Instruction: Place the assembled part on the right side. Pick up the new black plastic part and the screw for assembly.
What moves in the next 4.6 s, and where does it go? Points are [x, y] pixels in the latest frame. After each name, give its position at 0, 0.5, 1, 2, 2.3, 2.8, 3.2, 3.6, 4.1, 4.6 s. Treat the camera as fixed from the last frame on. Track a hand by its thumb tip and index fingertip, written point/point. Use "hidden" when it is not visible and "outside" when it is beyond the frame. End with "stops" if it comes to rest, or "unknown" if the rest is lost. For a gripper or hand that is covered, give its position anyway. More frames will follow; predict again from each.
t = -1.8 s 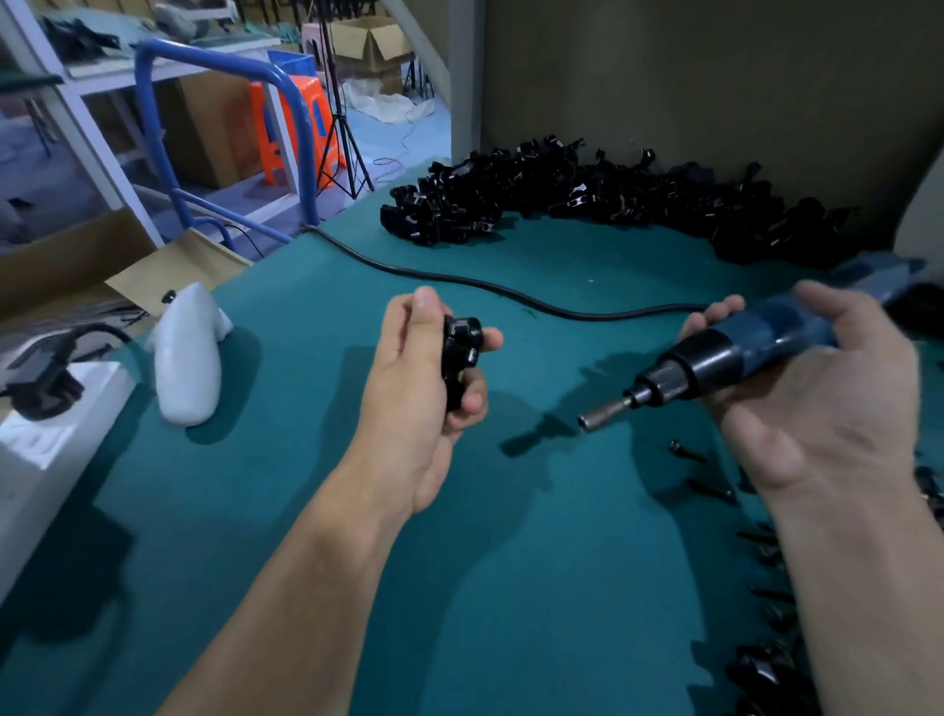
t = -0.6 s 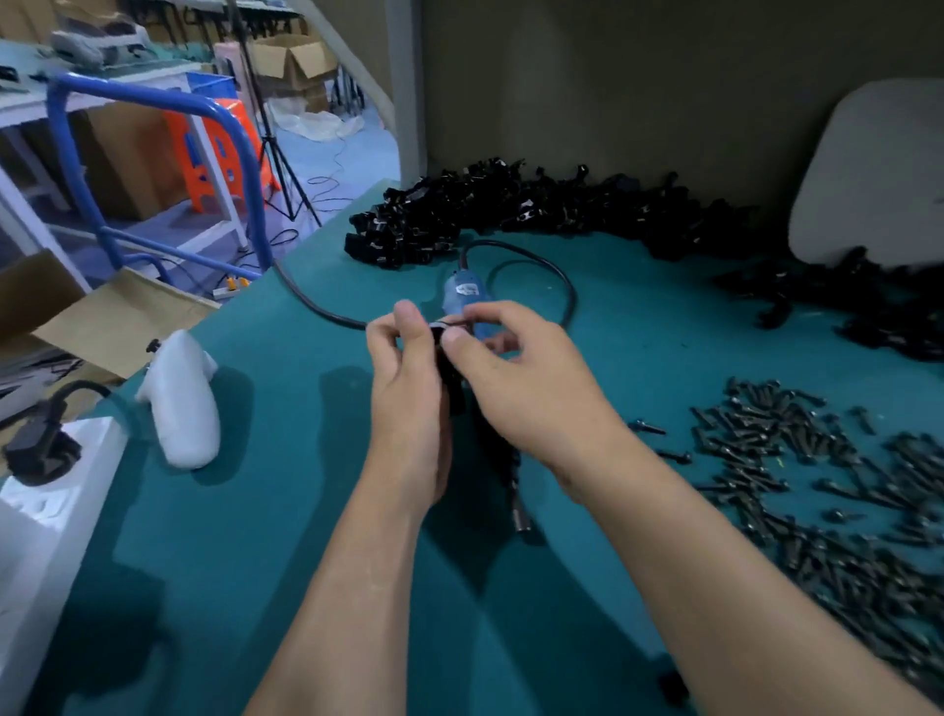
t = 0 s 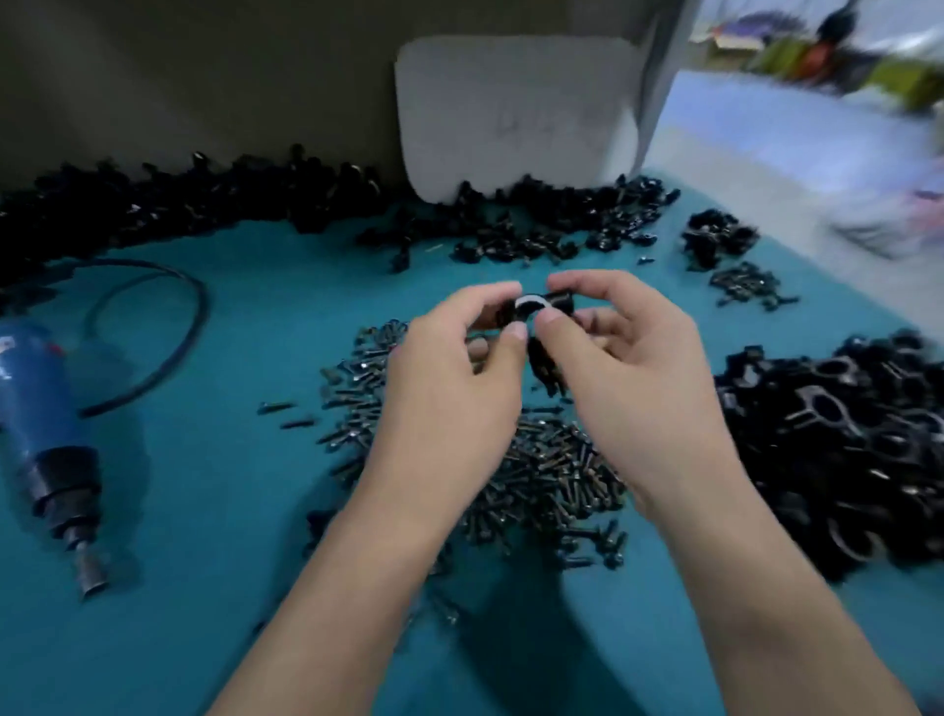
assembled black clamp: [537, 332] [787, 391] [757, 394] hidden hidden hidden hidden hidden hidden hidden
black plastic bracket: hidden hidden hidden hidden [303, 216] [267, 230] [282, 334] [253, 351] [270, 353] [265, 354]
small black clamp cap: hidden hidden hidden hidden hidden hidden hidden hidden [557, 237] [558, 208]
left hand: [515, 323]/[527, 285] [765, 411]/[756, 376] [720, 421]/[710, 351] [272, 230]/[278, 208] [290, 216]/[298, 208] [256, 228]/[243, 221] [335, 342]/[314, 290] [261, 352]/[259, 328] [256, 346]/[259, 336] [256, 345]/[263, 333]
right hand: [538, 312]/[541, 288] [786, 386]/[792, 355] [742, 399]/[738, 344] [286, 219]/[310, 198] [295, 217]/[310, 193] [281, 230]/[273, 214] [297, 289]/[328, 355] [495, 271]/[488, 243] [552, 240]/[542, 239] [560, 202]/[555, 208]

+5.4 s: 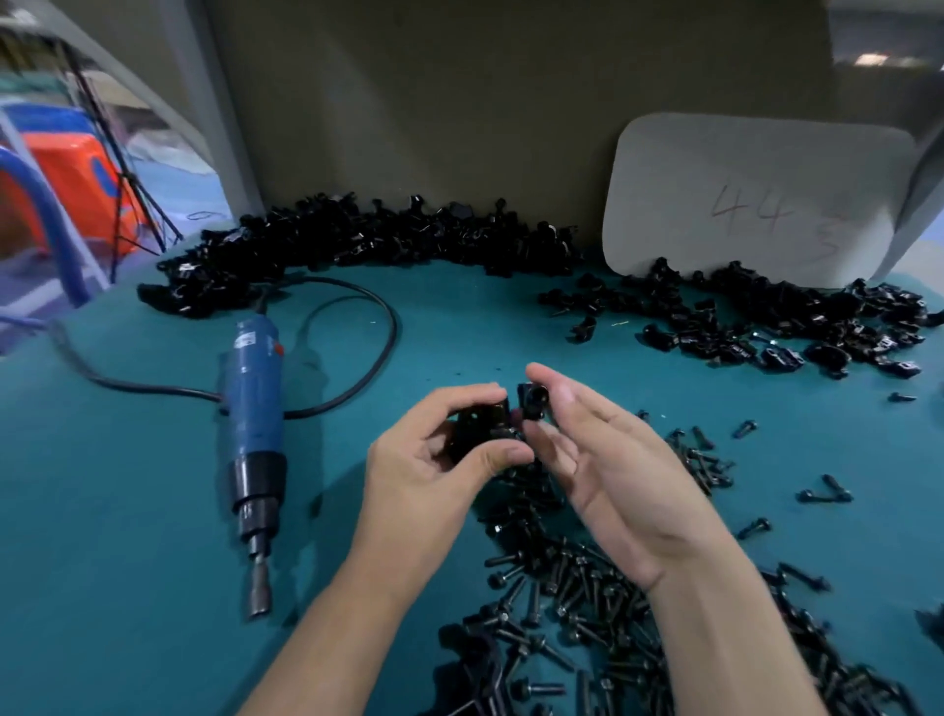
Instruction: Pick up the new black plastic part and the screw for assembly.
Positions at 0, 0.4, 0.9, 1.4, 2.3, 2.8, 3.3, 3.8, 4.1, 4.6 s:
black plastic bracket: [481, 428] [474, 427] [471, 433] [474, 427] [471, 435] [468, 433] [461, 420] [468, 424] [478, 427] [477, 430]
small black clamp cap: [533, 400] [511, 404] [502, 412] [527, 393] [509, 411] [505, 406] [490, 399] [496, 402] [508, 410] [508, 411]
metal hex screw: hidden hidden hidden hidden hidden hidden hidden [584, 464] [546, 409] [520, 418]
left hand: [526, 452]/[508, 398] [516, 436]/[505, 387] [517, 439]/[503, 396] [515, 432]/[498, 385] [515, 438]/[505, 394] [508, 432]/[501, 395] [496, 415]/[489, 385] [502, 426]/[495, 391] [512, 435]/[501, 397] [511, 438]/[503, 400]
right hand: [561, 391]/[531, 365] [532, 410]/[509, 377] [522, 419]/[500, 385] [539, 398]/[523, 391] [525, 409]/[499, 390] [531, 407]/[503, 385] [542, 608]/[543, 539] [579, 454]/[564, 463] [554, 401]/[547, 397] [516, 426]/[521, 411]

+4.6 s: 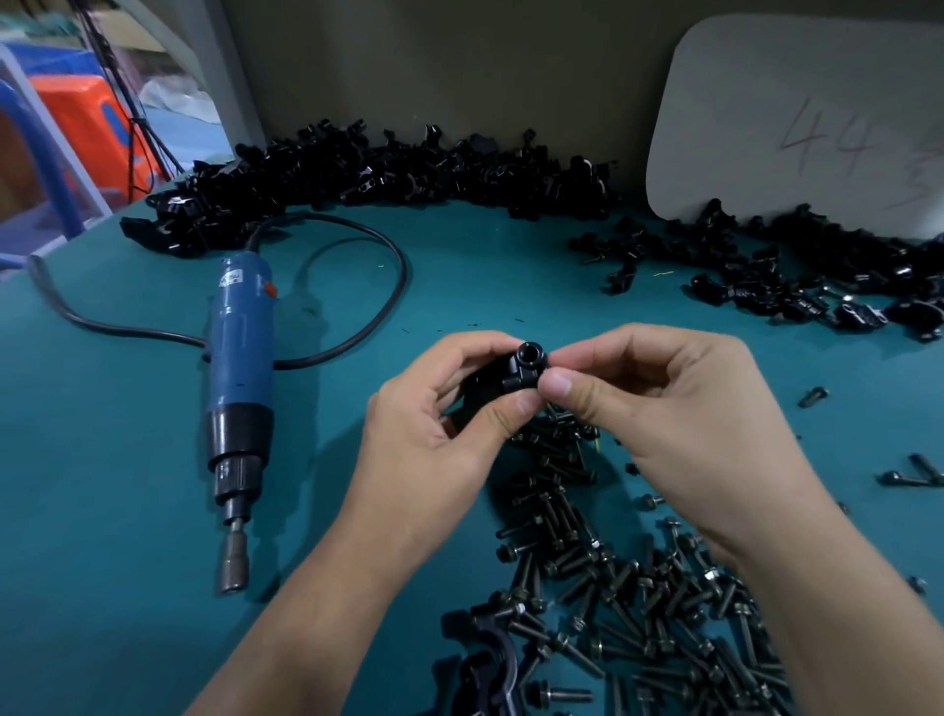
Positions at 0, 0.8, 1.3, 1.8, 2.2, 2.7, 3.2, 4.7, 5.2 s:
black plastic bracket: [494, 385] [496, 394] [497, 397] [492, 396] [500, 401] [485, 364] [471, 388] [490, 384] [488, 378]
small black clamp cap: [533, 363] [535, 374] [537, 377] [531, 374] [539, 381] [511, 363] [501, 362] [525, 380] [521, 372]
metal hex screw: [549, 371] [552, 387] [550, 389] [548, 392] [517, 358] [484, 323] [477, 329] [501, 347] [499, 342]
metal hex screw: hidden hidden hidden hidden hidden hidden [660, 413] [548, 376] [545, 374]
left hand: [536, 396]/[527, 350] [537, 401]/[528, 352] [537, 406]/[534, 358] [534, 406]/[528, 361] [536, 415]/[534, 369] [485, 356]/[492, 351] [474, 353]/[517, 366] [513, 390]/[523, 378] [515, 406]/[526, 371]
right hand: [543, 380]/[549, 362] [560, 354]/[572, 407] [558, 354]/[567, 412] [557, 356]/[560, 407] [554, 347]/[559, 431] [679, 666]/[638, 503] [679, 450]/[649, 396] [534, 369]/[546, 393] [525, 347]/[570, 413]

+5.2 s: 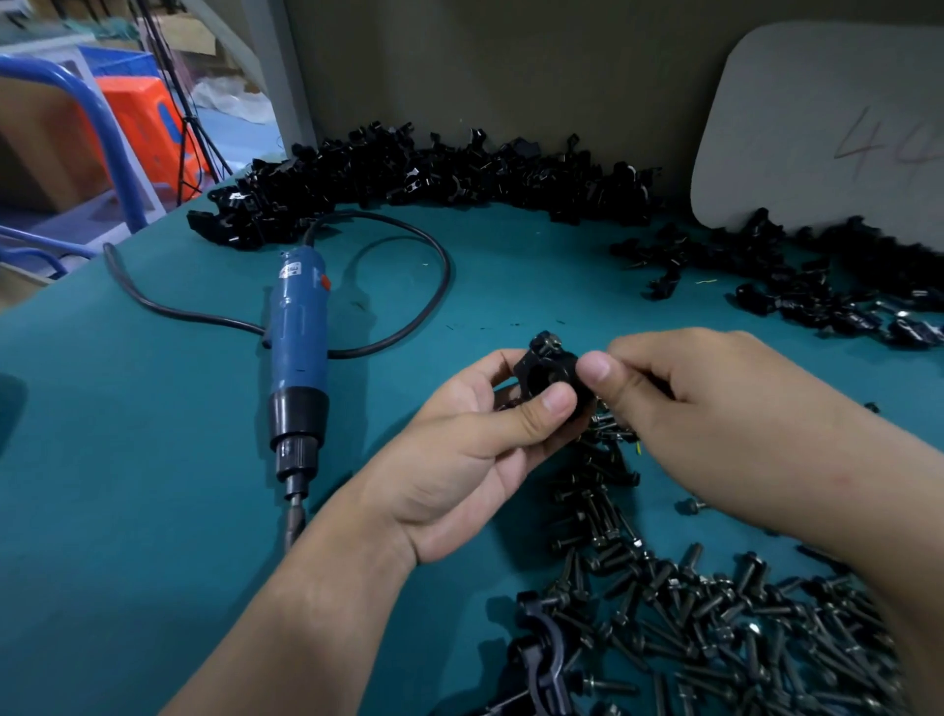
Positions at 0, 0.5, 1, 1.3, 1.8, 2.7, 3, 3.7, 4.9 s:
small black clamp cap: [569, 371] [574, 373] [561, 370] [571, 374] [571, 379] [567, 383] [570, 387] [571, 391] [566, 409]
metal hex screw: [596, 373] [592, 371] [588, 370] [588, 373] [591, 395] [580, 388] [582, 390] [588, 396] hidden
left hand: [565, 403]/[572, 371] [584, 410]/[566, 374] [551, 382]/[559, 367] [564, 384]/[567, 370] [567, 403]/[564, 346] [555, 391]/[561, 352] [569, 394]/[564, 358] [560, 390]/[569, 366] [564, 400]/[565, 370]
right hand: [583, 345]/[620, 412] [591, 344]/[628, 418] [586, 376]/[560, 353] [587, 365]/[576, 363] [584, 389]/[581, 389] [573, 378]/[579, 384] [570, 367]/[589, 392] [586, 361]/[620, 414] [557, 358]/[566, 415]

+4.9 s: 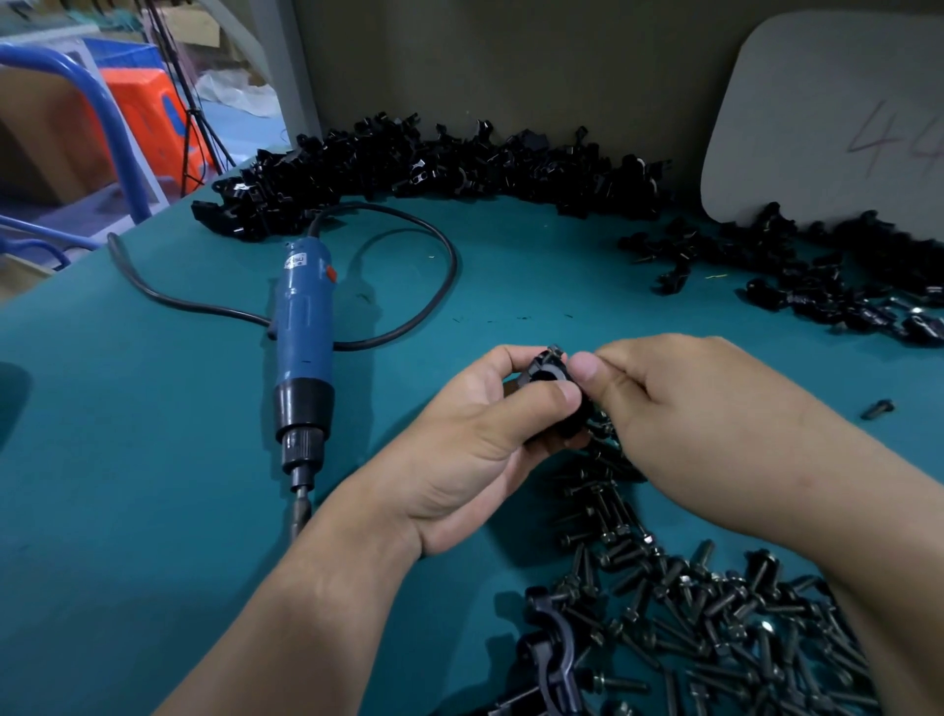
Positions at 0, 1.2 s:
small black clamp cap: [577, 403] [564, 374]
left hand: [575, 393]/[575, 363] [580, 402]/[559, 347]
right hand: [570, 350]/[577, 408] [580, 352]/[617, 419]

